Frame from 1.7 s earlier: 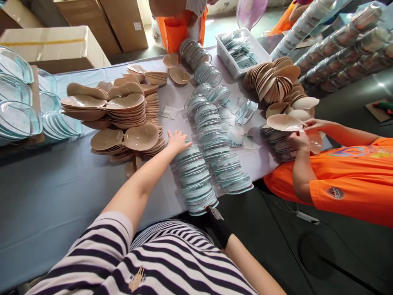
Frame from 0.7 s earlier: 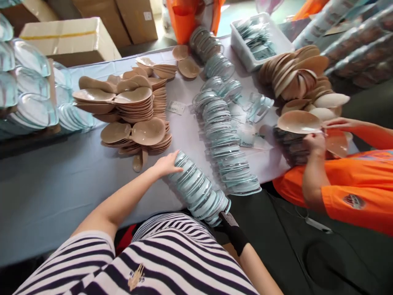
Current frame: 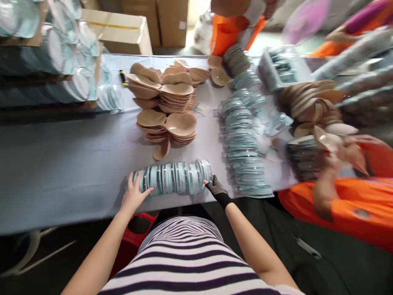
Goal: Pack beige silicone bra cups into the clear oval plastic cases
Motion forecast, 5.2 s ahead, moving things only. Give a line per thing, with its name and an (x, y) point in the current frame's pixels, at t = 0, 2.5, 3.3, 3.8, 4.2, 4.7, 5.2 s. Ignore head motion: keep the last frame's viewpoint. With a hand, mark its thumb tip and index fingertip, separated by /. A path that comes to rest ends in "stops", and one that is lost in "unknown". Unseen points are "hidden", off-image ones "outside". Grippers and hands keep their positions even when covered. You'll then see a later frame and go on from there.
pile of white and teal sachets: hidden (111, 164) (111, 160) (118, 158) stops
stack of beige silicone bra cups: (166, 124) (166, 124) (166, 124) (163, 125) (165, 125) (157, 141) (165, 150)
left hand: (150, 186)/(140, 174) (93, 160)/(100, 160) (122, 153)/(121, 146) (156, 130)/(162, 132) (157, 126)/(162, 127) (150, 135)/(157, 135) (156, 157)/(160, 140)
right hand: (203, 181)/(208, 174) (106, 154)/(111, 150) (133, 135)/(134, 134) (163, 120)/(163, 110) (159, 129)/(159, 124) (170, 140)/(164, 135) (166, 142)/(167, 139)

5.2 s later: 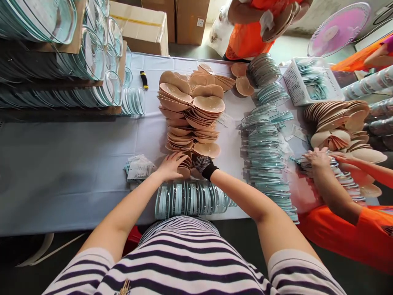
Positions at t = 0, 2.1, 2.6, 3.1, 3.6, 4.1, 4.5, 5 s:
stack of beige silicone bra cups: (189, 166) (198, 165) stops
pair of beige silicone bra cups: hidden hidden hidden (201, 167) (183, 213) (184, 235) (183, 224) (192, 239)
left hand: (180, 173)/(185, 155) (195, 172)/(198, 159) (195, 171)/(198, 162) (197, 162)/(198, 156) (190, 198)/(187, 204) (182, 220)/(178, 225) (183, 208)/(185, 213) (190, 226)/(184, 232)
right hand: (192, 158)/(192, 154) (205, 161)/(204, 160) unknown

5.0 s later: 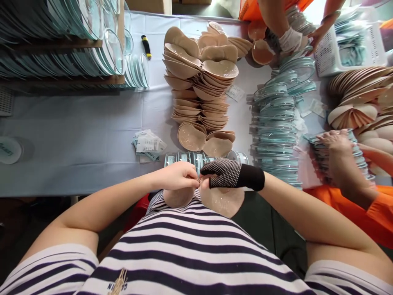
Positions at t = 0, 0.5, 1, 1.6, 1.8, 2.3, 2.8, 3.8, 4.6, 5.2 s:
pair of beige silicone bra cups: (201, 195) (195, 191) (172, 184) (155, 178) (142, 174) (139, 157) (194, 161) (262, 191) (245, 187) (247, 177)
white and teal sachet: hidden hidden hidden hidden hidden (143, 140) (198, 168) (256, 198) hidden hidden
clear oval plastic case: hidden hidden hidden hidden hidden hidden (239, 167) (239, 167) (247, 173) (244, 174)

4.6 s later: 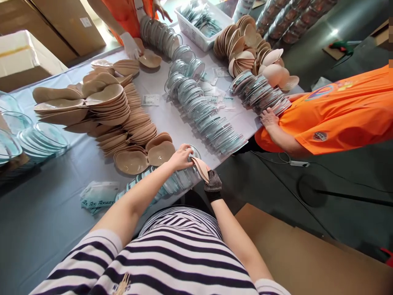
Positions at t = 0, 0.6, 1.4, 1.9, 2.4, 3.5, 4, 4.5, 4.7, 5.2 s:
pair of beige silicone bra cups: (201, 169) (195, 159) (196, 159) (195, 162) (194, 164) hidden hidden hidden hidden hidden
clear oval plastic case: (193, 157) (194, 158) (196, 159) (194, 161) (193, 161) (195, 160) (180, 166) (177, 161) stops
pair of beige silicone bra cups: hidden hidden hidden hidden hidden hidden (131, 161) (139, 156) (140, 156) (112, 176)
left hand: (192, 162)/(193, 155) (192, 165)/(191, 155) (193, 166)/(191, 156) (193, 169)/(195, 164) (194, 173)/(192, 167) (189, 178)/(194, 160) (117, 185)/(117, 176) (98, 194)/(93, 187) (97, 190)/(92, 183) (107, 182)/(111, 171)
right hand: (204, 176)/(204, 166) (198, 165)/(198, 166) (197, 165)/(200, 167) (196, 171)/(196, 171) (194, 173)/(194, 170) (192, 167)/(194, 155) (153, 166)/(153, 152) (140, 151)/(143, 149) (143, 156)/(144, 152) (103, 172)/(106, 171)

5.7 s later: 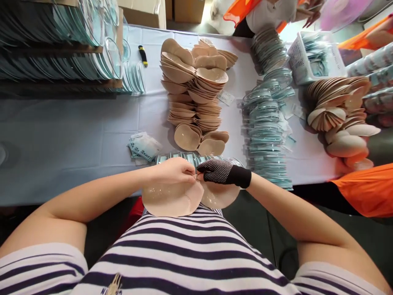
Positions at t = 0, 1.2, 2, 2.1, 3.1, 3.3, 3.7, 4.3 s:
pair of beige silicone bra cups: (192, 194) (209, 198) (194, 196) (195, 195) (182, 181) (184, 181) (162, 181) (132, 162)
left hand: (195, 180)/(190, 181) (205, 187)/(195, 191) (201, 187)/(196, 192) (202, 185)/(197, 189) (186, 163)/(195, 167) (186, 157)/(198, 165) (161, 173)/(163, 161) (123, 163)/(128, 156)
right hand: (197, 176)/(195, 178) (205, 179)/(203, 177) (203, 186)/(202, 185) (204, 183)/(203, 183) (194, 167)/(194, 154) (196, 160)/(193, 157) (162, 146)/(160, 140) (148, 141)/(151, 142)

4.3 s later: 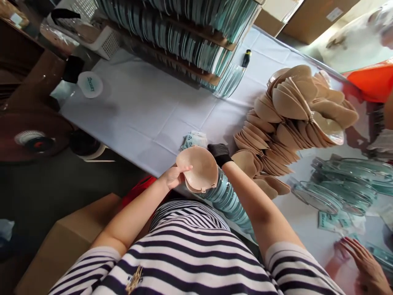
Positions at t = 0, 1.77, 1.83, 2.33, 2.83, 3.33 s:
pair of beige silicone bra cups: (198, 169) (275, 215) (283, 232) (264, 261) (255, 250) (248, 237)
white and teal sachet: hidden (269, 227) (267, 232) (258, 263) hidden hidden
left hand: (193, 167)/(194, 158) (280, 225)/(271, 209) (288, 240)/(280, 215) (270, 251)/(283, 248) (263, 235)/(263, 233) (253, 227)/(280, 223)
right hand: (209, 150)/(210, 150) (273, 225)/(274, 215) (283, 240)/(285, 228) (269, 279)/(263, 266) (252, 256)/(263, 256) (244, 249)/(255, 244)

